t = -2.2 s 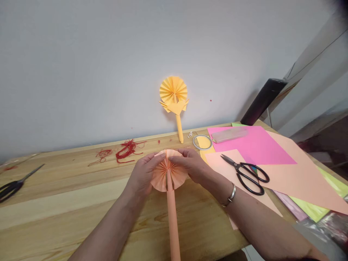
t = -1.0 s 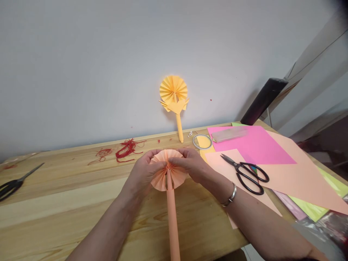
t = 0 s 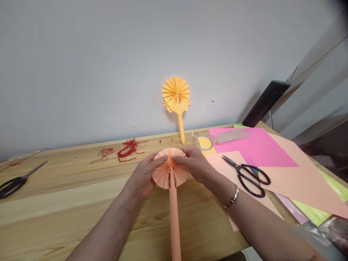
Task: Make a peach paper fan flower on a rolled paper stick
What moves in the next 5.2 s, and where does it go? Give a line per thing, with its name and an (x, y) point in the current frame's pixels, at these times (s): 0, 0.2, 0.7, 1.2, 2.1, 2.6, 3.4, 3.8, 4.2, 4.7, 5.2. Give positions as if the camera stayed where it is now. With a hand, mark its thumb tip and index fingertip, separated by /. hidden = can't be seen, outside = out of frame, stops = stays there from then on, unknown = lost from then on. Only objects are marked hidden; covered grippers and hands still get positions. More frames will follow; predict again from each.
peach paper fan flower on a stick: (173, 188) (175, 183) (156, 166) (153, 166) (159, 168) (166, 175) (174, 179) stops
small white paper scrap: (192, 135) (192, 135) (192, 135) (192, 135) (192, 135) (192, 135) (192, 135) (192, 135) (192, 127) hidden hidden
left hand: (169, 156)/(172, 153) (173, 169)/(178, 166) (155, 155)/(156, 154) (151, 153)/(154, 153) (157, 157)/(160, 157) (170, 163)/(169, 168) (163, 161)/(159, 156) (170, 170)/(162, 183) (170, 170)/(162, 182) (159, 161)/(160, 171) (143, 150)/(145, 168)
right hand: (172, 157)/(170, 159) (176, 153)/(175, 156) (167, 178)/(180, 187) (167, 219)/(180, 215) (170, 240)/(189, 214) (166, 176)/(171, 189) (173, 173)/(188, 177) (202, 140)/(193, 138) (203, 134)/(198, 125) (190, 173)/(189, 179) (185, 193)/(200, 204)

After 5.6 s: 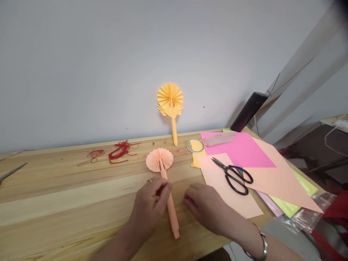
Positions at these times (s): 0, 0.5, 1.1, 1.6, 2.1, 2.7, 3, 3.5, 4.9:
peach paper fan flower on a stick: (164, 177) (165, 177) (160, 170) (157, 169) (150, 167) (150, 176) stops
peach paper sheet: (226, 186) (226, 186) (226, 186) (225, 181) (225, 180) (180, 181) (162, 193) (159, 172) (168, 167)
black-handled scissors: (233, 173) (231, 172) (245, 164) (248, 166) stops
left hand: (169, 186)/(170, 191) (184, 239)/(182, 219) (172, 211)/(174, 208) (168, 190)/(167, 194) (158, 185)/(161, 188) (142, 163)/(166, 172) (157, 179)/(170, 176) (150, 171)/(155, 162) (144, 168)/(148, 171)
right hand: (187, 198)/(191, 206) (232, 177)/(235, 174) (246, 168)/(251, 172) (211, 184)/(214, 188) (210, 181)/(214, 189) (194, 206)/(188, 204) (193, 195)/(182, 194) (183, 152)/(184, 137) (186, 159)/(189, 136)

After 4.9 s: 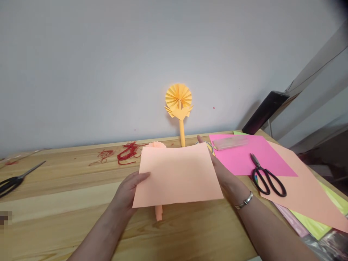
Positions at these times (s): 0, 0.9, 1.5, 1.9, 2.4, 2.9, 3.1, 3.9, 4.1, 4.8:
peach paper sheet: (177, 175) (178, 163) (175, 160) (171, 162) (171, 161) (170, 162) (171, 162) (173, 164) (173, 165) (171, 166)
left hand: (151, 172)/(155, 174) (148, 182)/(152, 162) (153, 173)/(154, 170) (152, 170)/(152, 165) (150, 168)/(150, 165) (154, 169)/(152, 166) (154, 170)/(152, 166) (154, 169)/(146, 154) (151, 168)/(152, 160) (150, 168)/(151, 161)
right hand: (195, 165)/(198, 139) (199, 162)/(193, 152) (198, 164)/(191, 154) (195, 161)/(190, 162) (194, 162)/(193, 165) (196, 156)/(192, 154) (195, 156)/(194, 154) (196, 155)/(197, 157) stops

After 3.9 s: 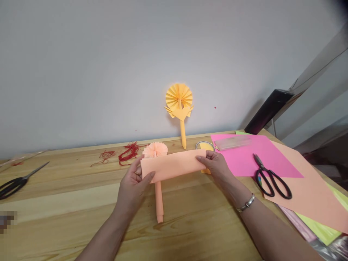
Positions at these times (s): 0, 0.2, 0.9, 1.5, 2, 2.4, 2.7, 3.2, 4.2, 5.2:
peach paper sheet: (174, 165) (174, 166) (172, 167) (172, 197) (170, 217) (170, 215) (170, 212) (176, 195) (174, 211) (175, 204)
left hand: (155, 170)/(147, 155) (152, 170)/(153, 161) (150, 169)/(152, 162) (147, 176)/(163, 179) (176, 209)/(176, 218) (176, 207)/(170, 220) (176, 202)/(168, 216) (175, 191)/(173, 201) (162, 178)/(166, 180) (180, 197)/(179, 205)
right hand: (197, 156)/(198, 158) (196, 157)/(198, 160) (197, 157)/(197, 159) (197, 165)/(196, 164) (190, 179)/(200, 180) (189, 175)/(197, 178) (190, 170)/(195, 175) (181, 176)/(179, 178) (176, 187)/(171, 188) (180, 176)/(181, 181)

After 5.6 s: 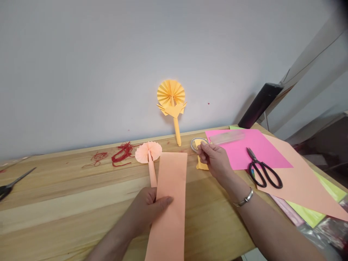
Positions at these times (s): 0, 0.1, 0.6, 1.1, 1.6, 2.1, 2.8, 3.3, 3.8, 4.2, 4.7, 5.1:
peach paper sheet: (170, 203) (166, 198) (169, 200) (167, 194) (160, 186) (153, 182) (142, 176) (160, 187) (168, 200) (170, 213) (165, 197) (167, 188)
left hand: (174, 197)/(173, 209) (171, 191)/(171, 200) (174, 191)/(173, 200) (169, 186)/(170, 190) (163, 181)/(163, 185) (158, 177)/(158, 181) (149, 171)/(149, 175) (163, 180)/(164, 183) (173, 192)/(173, 197) (174, 204)/(167, 217) (171, 191)/(173, 194) (171, 192)/(173, 187)
right hand: (198, 145)/(196, 154) (190, 151)/(187, 163) (181, 161)/(185, 174) (173, 172)/(183, 187) (171, 175)/(180, 190) (167, 186)/(180, 193) (173, 204)/(188, 201) (173, 194)/(178, 198) (175, 181)/(189, 187) (185, 162)/(191, 172) (176, 178)/(184, 185) (174, 176)/(184, 182)

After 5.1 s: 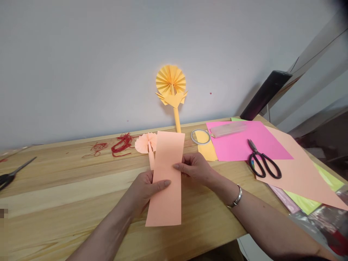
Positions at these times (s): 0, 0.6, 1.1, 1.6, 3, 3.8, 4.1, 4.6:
peach paper fan flower on a stick: (152, 162) (152, 162) (152, 164) (159, 160) (167, 133) stops
peach paper sheet: (166, 177) (176, 161) (194, 139) (179, 157) (167, 181) (168, 184) (170, 193) (164, 183)
left hand: (170, 180)/(173, 176) (174, 191)/(174, 202) (157, 171)/(151, 162) (160, 185)/(161, 175) (174, 184)/(178, 180) (174, 183)/(178, 181) (177, 194)/(179, 194) (171, 184)/(173, 185)
right hand: (173, 166)/(183, 171) (182, 153)/(190, 160) (200, 135)/(205, 144) (187, 147)/(192, 154) (174, 169)/(183, 175) (173, 170)/(183, 176) (182, 153)/(190, 161) (176, 161)/(182, 173)

